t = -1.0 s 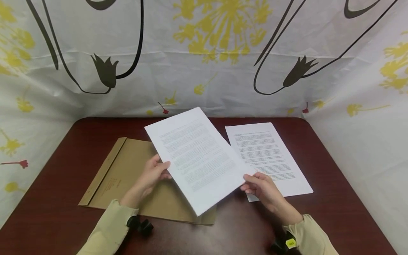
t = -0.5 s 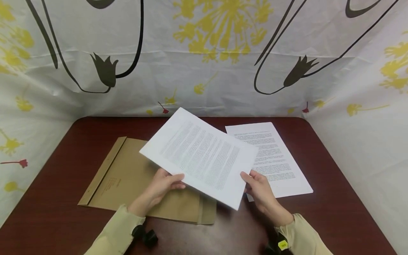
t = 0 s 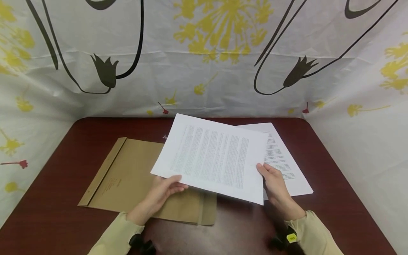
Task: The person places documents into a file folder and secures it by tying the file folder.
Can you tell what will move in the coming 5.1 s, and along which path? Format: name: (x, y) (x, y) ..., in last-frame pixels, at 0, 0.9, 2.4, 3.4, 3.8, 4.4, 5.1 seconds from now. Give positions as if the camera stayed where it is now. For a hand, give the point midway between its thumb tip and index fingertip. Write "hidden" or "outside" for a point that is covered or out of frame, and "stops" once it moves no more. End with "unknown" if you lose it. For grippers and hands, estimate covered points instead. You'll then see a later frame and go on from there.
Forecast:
stack of printed white pages: (212, 156) (246, 168) (232, 181) (216, 184) (212, 184) (209, 182) (205, 181)
left hand: (185, 178) (190, 198) (191, 194) stops
right hand: (260, 164) (293, 169) (279, 179) (241, 186) (233, 184) (224, 181) (212, 182)

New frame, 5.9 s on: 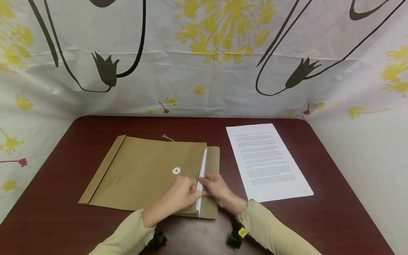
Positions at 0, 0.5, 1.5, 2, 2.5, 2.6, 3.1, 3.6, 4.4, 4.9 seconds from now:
stack of printed white pages: (266, 159) (266, 159) (266, 159) (266, 159) (266, 159) (266, 159) (266, 159) (268, 161) (271, 162) (275, 159)
left hand: (197, 193) (195, 193) (199, 194) (214, 191) (237, 175) (239, 173) (248, 172) (244, 168) (243, 168) (241, 165)
right hand: (202, 182) (203, 182) (206, 184) (233, 181) (270, 174) (278, 173) (304, 174) (306, 178) (304, 176) (309, 177)

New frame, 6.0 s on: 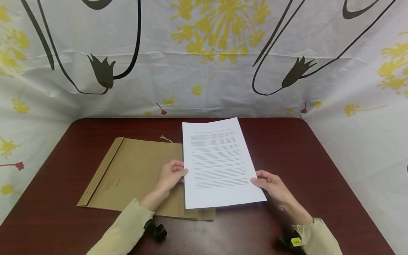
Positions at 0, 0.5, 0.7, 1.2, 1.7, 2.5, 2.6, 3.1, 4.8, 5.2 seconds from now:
stack of printed white pages: (218, 161) (206, 163) (204, 163) (199, 160) (196, 150) (217, 153) (218, 152) (219, 153) hidden (254, 181)
left hand: (191, 169) (177, 169) (177, 169) (178, 168) (185, 168) (166, 162) (168, 165) (172, 170) (198, 191) (195, 189)
right hand: (254, 179) (242, 179) (241, 177) (245, 167) (233, 173) (259, 163) (262, 163) (264, 163) unknown

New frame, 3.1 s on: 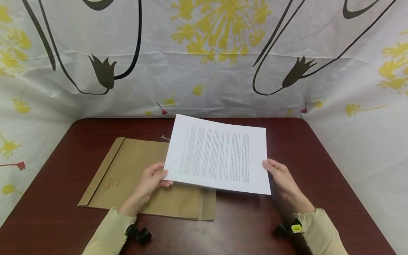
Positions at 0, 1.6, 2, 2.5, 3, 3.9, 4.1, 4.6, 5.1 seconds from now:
stack of printed white pages: (219, 153) hidden (254, 181) (251, 179) (234, 177) (218, 178) (218, 178) (209, 177) (206, 177)
left hand: (172, 170) (199, 191) (195, 189) (192, 184) (191, 184) (191, 183) (191, 184) stops

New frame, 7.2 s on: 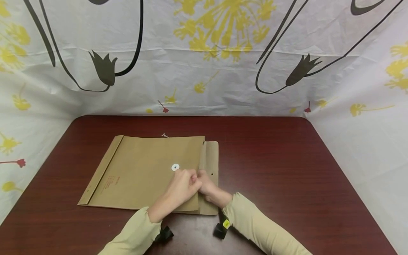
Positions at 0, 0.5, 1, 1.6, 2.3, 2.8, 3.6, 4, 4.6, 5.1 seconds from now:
left hand: (197, 183) (197, 183) (199, 184) (202, 188) (184, 137) (184, 138) (183, 141) (180, 139) (179, 138) (173, 138)
right hand: (193, 182) (194, 182) (207, 190) (200, 231) (185, 225) (183, 220) (188, 213) (191, 210) (194, 209) (202, 201)

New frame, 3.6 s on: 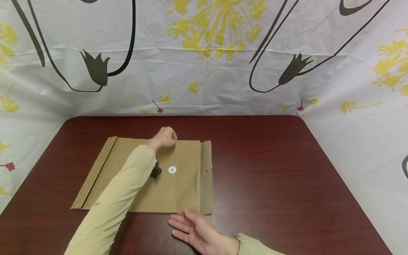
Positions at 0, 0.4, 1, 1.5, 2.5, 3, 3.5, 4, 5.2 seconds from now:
brown string-tie file folder: (145, 174) (144, 174) (145, 174) (147, 179) (162, 195) (183, 198) (194, 194) (196, 190) (196, 189)
left hand: (178, 140) (175, 139) (174, 138) (168, 138) (157, 153) (159, 164) (160, 167) (166, 157) (171, 141)
right hand: (183, 212) (187, 210) (190, 208) (198, 200) (223, 173) (230, 159) (230, 150) (229, 149) (226, 141)

